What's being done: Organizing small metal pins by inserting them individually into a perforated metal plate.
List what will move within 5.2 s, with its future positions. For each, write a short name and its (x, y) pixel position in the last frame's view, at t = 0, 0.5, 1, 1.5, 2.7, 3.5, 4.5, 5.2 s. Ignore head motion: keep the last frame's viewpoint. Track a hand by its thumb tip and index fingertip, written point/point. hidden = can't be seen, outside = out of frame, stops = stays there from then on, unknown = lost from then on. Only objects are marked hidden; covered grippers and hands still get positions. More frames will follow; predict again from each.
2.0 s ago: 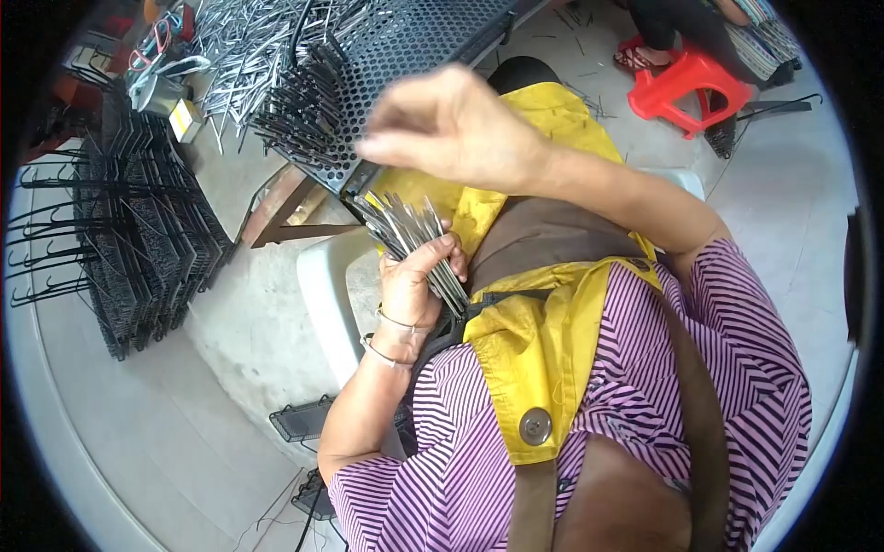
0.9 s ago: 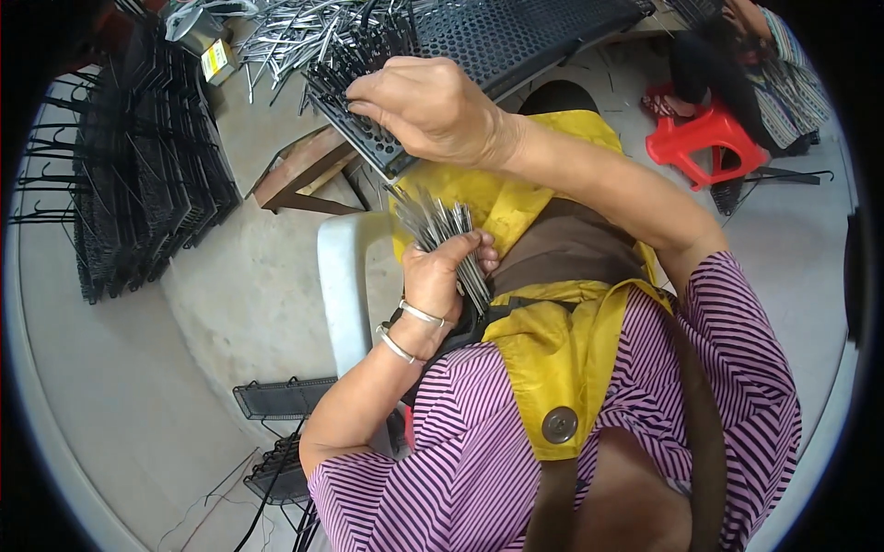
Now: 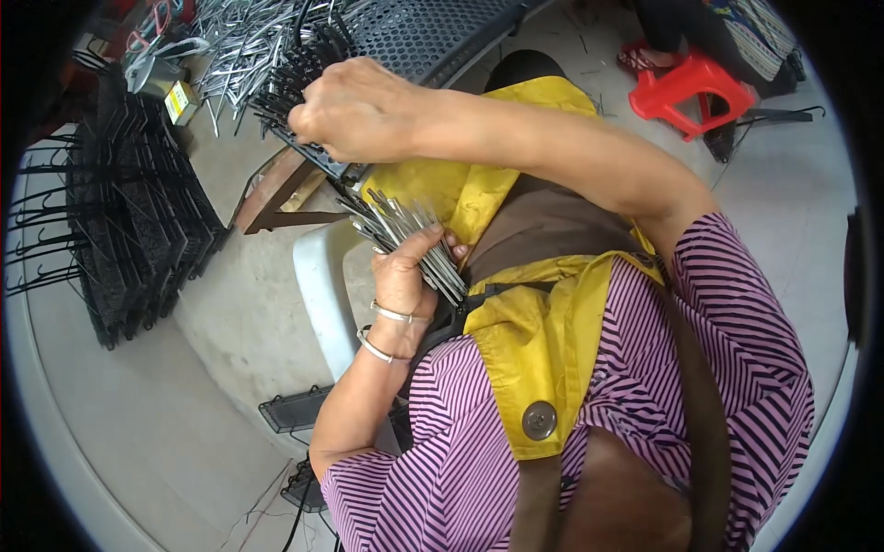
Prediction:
right hand: (325, 134)/(315, 130) (300, 137)/(297, 130) (411, 203)/(422, 190) (362, 85)/(356, 75) (403, 134)/(410, 132) (348, 141)/(345, 119) (338, 122)/(322, 116) (412, 224)/(416, 215)

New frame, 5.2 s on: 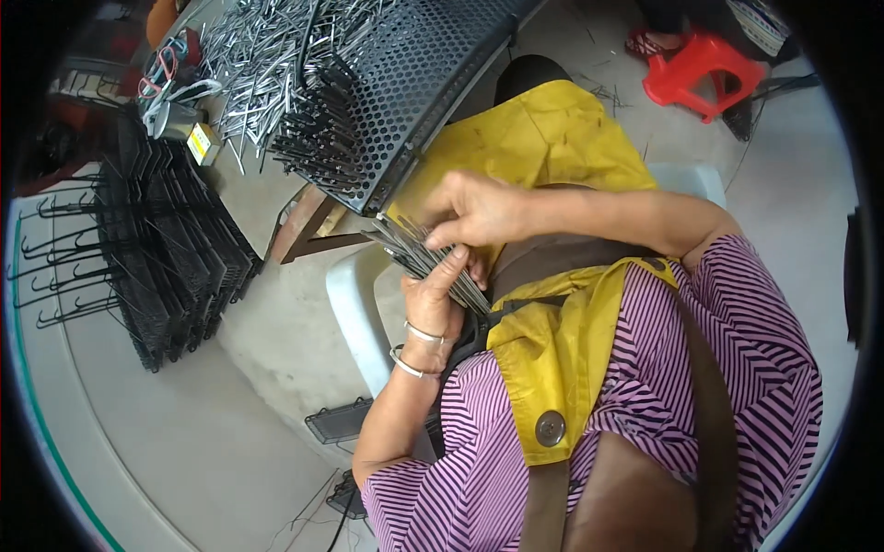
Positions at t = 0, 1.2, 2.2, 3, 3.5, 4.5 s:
bundle of metal pins: (430, 261) (432, 181) (416, 180) (429, 182) (425, 182) (433, 190)
few thin metal pins: hidden (430, 27) (364, 23) hidden hidden hidden
left hand: (460, 248)/(457, 244) (476, 175)/(475, 184) (454, 166)/(443, 151) (472, 171)/(466, 151) (461, 177)/(465, 163) (473, 177)/(477, 170)
right hand: (431, 249)/(435, 239) outside (363, 4)/(364, 4) (326, 50)/(343, 43) (434, 147)/(450, 149) (453, 142)/(453, 151)

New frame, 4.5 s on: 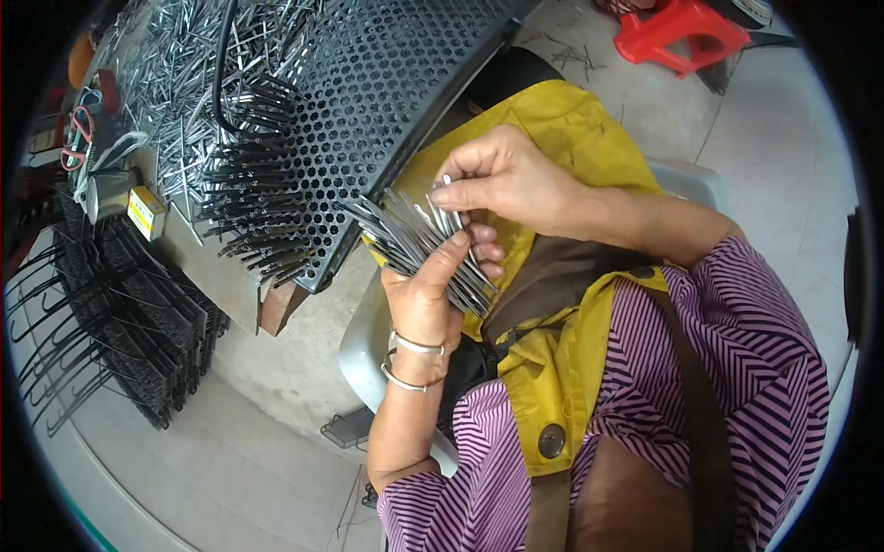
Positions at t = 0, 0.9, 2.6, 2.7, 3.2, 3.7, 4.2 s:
few thin metal pins: (449, 214) (295, 42) hidden hidden hidden hidden hidden
few thin metal pins: hidden hidden hidden hidden (464, 218) (470, 221) (304, 32)
left hand: (463, 235)/(465, 218) (472, 241)/(475, 231) (458, 248)/(470, 239) (459, 248)/(471, 239) (470, 242)/(467, 227) (466, 235)/(472, 227) (456, 235)/(462, 229)
right hand: (436, 196)/(436, 204) (298, 6)/(293, 7) (337, 156)/(336, 127) (361, 180)/(358, 147) (440, 216)/(445, 212) (462, 202)/(458, 199) outside

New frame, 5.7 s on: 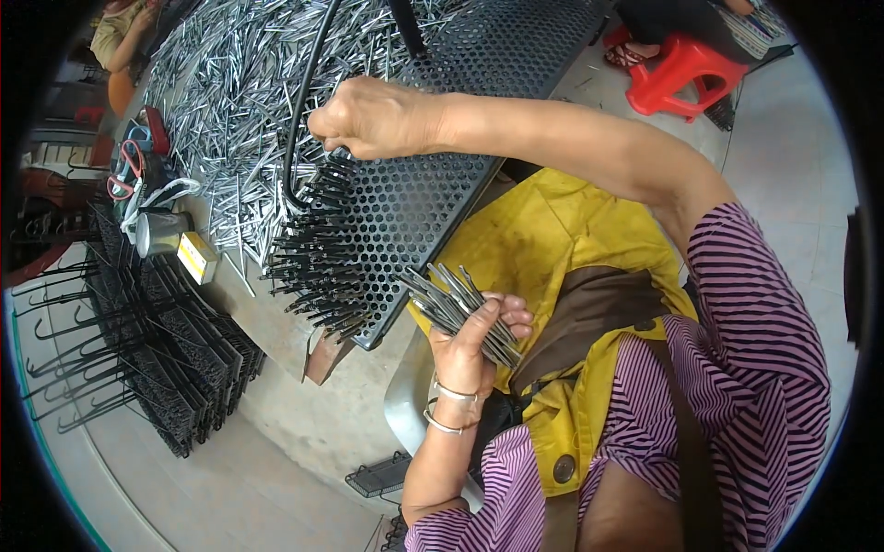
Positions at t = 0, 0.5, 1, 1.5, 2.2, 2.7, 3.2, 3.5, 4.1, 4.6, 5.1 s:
thin metal pin: hidden hidden hidden (448, 171) (333, 150) hidden hidden hidden hidden hidden hidden
pair of thin metal pins: hidden hidden hidden hidden hidden hidden (478, 285) (480, 279) (394, 151) (350, 155) hidden
left hand: (494, 303)/(498, 297) (495, 306)/(500, 299) (482, 312)/(488, 297) (475, 298)/(478, 299) (489, 301)/(495, 296) (477, 298)/(487, 290) (472, 293)/(477, 284) (477, 296)/(477, 288) (482, 298)/(490, 290) stops
right hand: (332, 141)/(342, 134) (358, 155)/(340, 143) (459, 297)/(459, 287) (458, 110)/(445, 106) (346, 143)/(335, 125) (392, 218)/(385, 195) (453, 246)/(453, 242) (461, 260)/(458, 252) (395, 110)/(392, 100) (345, 135)/(348, 127) (330, 149)/(335, 155)

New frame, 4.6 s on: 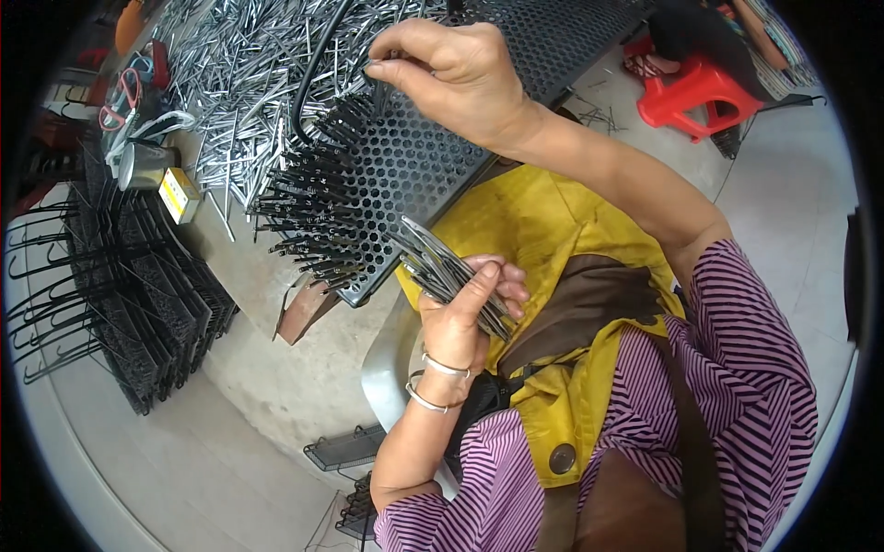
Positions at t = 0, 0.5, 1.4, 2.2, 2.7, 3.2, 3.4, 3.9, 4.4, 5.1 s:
few thin metal pins: hidden hidden (446, 243) (417, 86) (384, 91) hidden hidden hidden hidden hidden
thin metal pin: hidden hidden hidden (472, 241) (477, 243) (480, 242) (477, 242) (471, 251) (474, 236) (486, 203)
left hand: (493, 266)/(501, 260) (493, 265)/(500, 259) (498, 276)/(510, 266) (490, 268)/(498, 257) (495, 268)/(505, 260) (497, 267)/(504, 258) (495, 268)/(502, 259) (483, 268)/(492, 256) (500, 272)/(509, 260) (479, 259)/(484, 248)
right hand: (377, 67)/(382, 61) (351, 85)/(356, 91) (435, 239)/(431, 225) (433, 49)/(429, 59) (377, 79)/(377, 72) (353, 102)/(362, 90) (349, 100)/(359, 92) (454, 210)/(460, 199) (473, 257)/(474, 256) (477, 205)/(468, 205)

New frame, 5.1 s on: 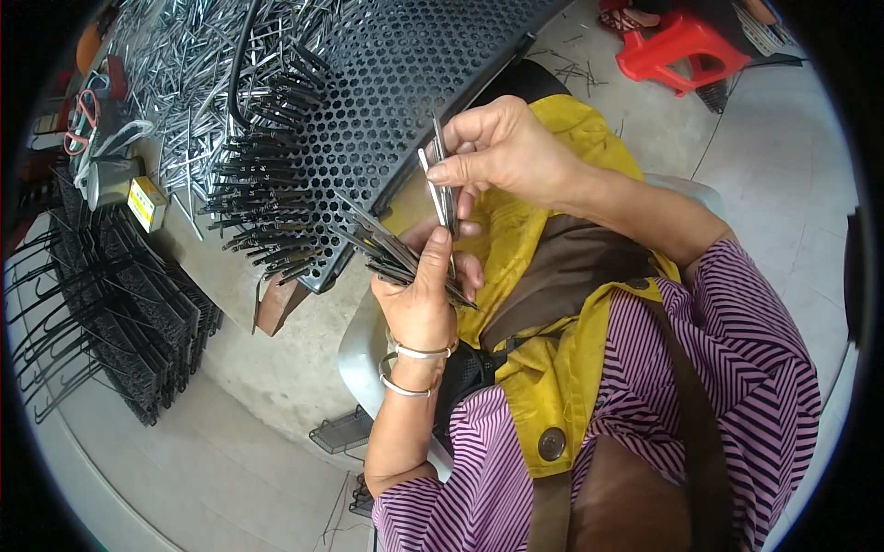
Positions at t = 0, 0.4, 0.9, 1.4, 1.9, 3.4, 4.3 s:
bundle of metal pins: (401, 254) (404, 251) (417, 261) (419, 259) (417, 261) (410, 263) hidden
thin metal pin: (445, 168) (446, 169) (381, 105) hidden hidden hidden hidden
pair of thin metal pins: (432, 189) (424, 198) (423, 206) (427, 199) (427, 202) (310, 89) hidden
right hand: (435, 172)/(426, 172) (433, 170)/(421, 149) (370, 72)/(353, 33) (280, 92)/(263, 74) (313, 118)/(285, 118) (289, 55)/(300, 50) (301, 101)/(295, 97)

